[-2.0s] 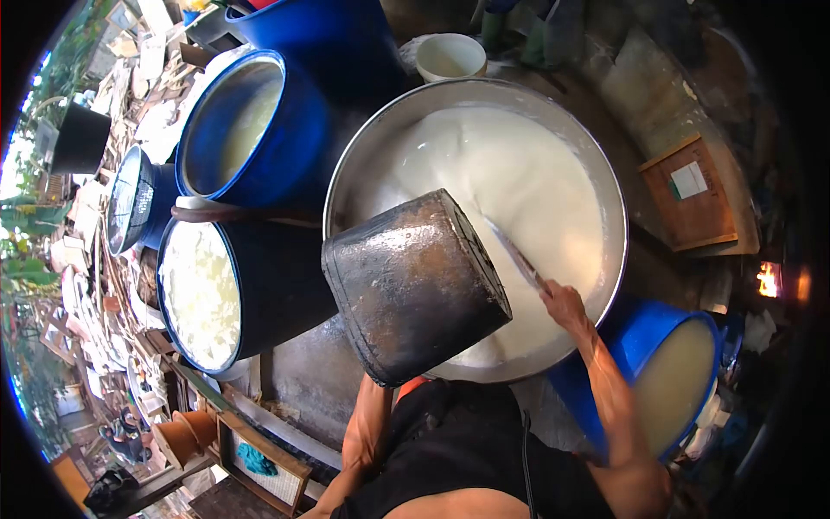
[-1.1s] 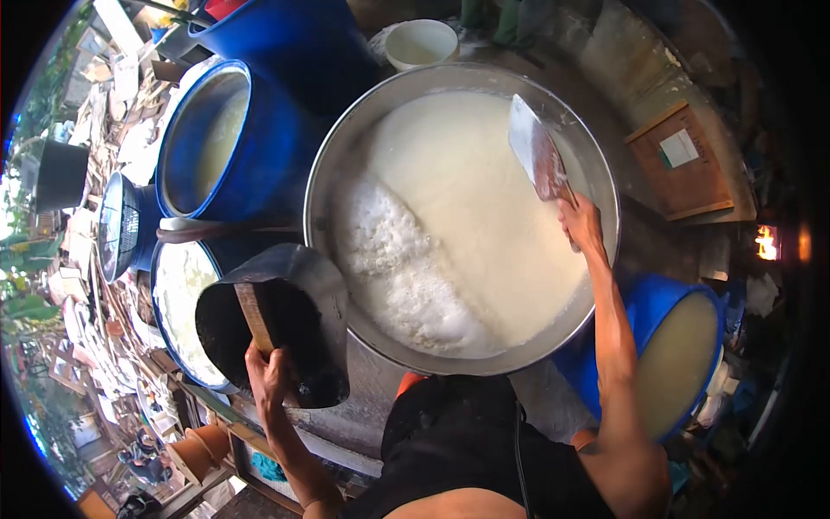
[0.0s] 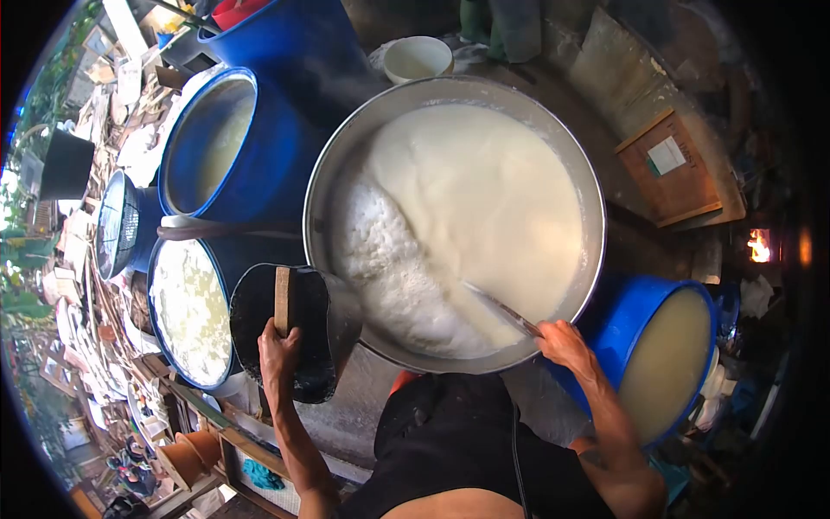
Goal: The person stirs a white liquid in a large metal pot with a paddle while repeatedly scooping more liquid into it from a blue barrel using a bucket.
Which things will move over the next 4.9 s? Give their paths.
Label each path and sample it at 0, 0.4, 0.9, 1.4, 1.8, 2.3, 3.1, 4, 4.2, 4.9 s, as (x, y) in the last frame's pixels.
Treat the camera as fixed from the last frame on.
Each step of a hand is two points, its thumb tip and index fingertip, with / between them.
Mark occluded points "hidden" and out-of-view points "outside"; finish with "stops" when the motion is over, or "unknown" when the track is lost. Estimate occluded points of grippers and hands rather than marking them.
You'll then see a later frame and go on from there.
flat stirring paddle: (503, 309) (526, 249) (511, 165) (485, 232) (491, 307) (530, 251) (493, 203) (532, 237) (532, 172) (484, 224)
right hand: (540, 334)/(545, 330) (568, 289)/(569, 292) (525, 196)/(527, 196) (512, 268)/(517, 265) (523, 332)/(528, 326) (575, 287)/(575, 288) (517, 237)/(519, 236) (576, 275)/(577, 278) (550, 213)/(551, 218) (512, 265)/(517, 265)

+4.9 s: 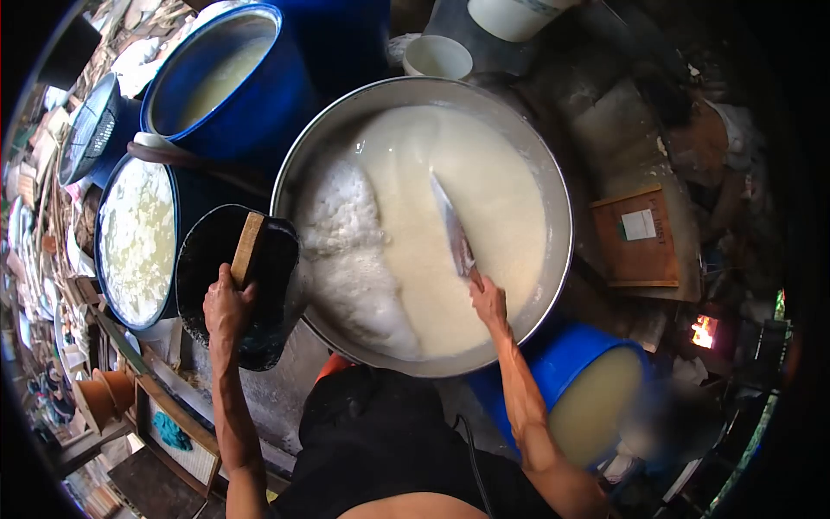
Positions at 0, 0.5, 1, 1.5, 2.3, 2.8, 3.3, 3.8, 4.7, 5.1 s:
flat stirring paddle: (455, 234) (446, 324) (517, 220) (478, 215) (461, 343) (521, 202) (471, 216) (440, 292) (513, 233) (504, 202)
right hand: (471, 280)/(475, 281) (479, 353)/(482, 349) (527, 270)/(525, 279) (482, 242)/(486, 249) (509, 366)/(509, 363) (525, 241)/(524, 250) (479, 251)/(480, 254) (462, 329)/(466, 325) (515, 280)/(515, 281) (507, 231)/(505, 237)

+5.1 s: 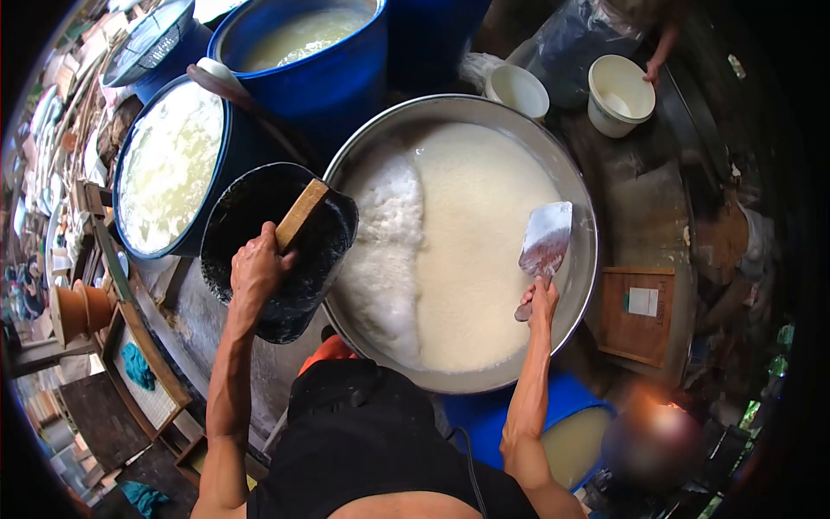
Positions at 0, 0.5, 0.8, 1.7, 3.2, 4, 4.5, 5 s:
black bucket with wooden handle: (278, 250) (278, 250) (277, 250) (279, 250) (278, 249) (284, 251) (327, 264) (307, 259)
flat stirring paddle: (545, 247) (501, 220) (466, 248) (525, 297) (466, 346) (556, 234) (508, 242) (527, 271)
left hand: (291, 252)/(270, 236) (292, 251)/(272, 236) (291, 251)/(270, 236) (292, 251)/(271, 236) (289, 250)/(268, 234) (284, 246)/(264, 221) (310, 260)/(281, 244) unknown
right hand: (539, 274)/(535, 278) (504, 243)/(502, 244) (475, 278)/(477, 279) (539, 346)/(536, 351) (498, 382)/(498, 372) (550, 265)/(547, 267) (501, 276)/(502, 280) unknown

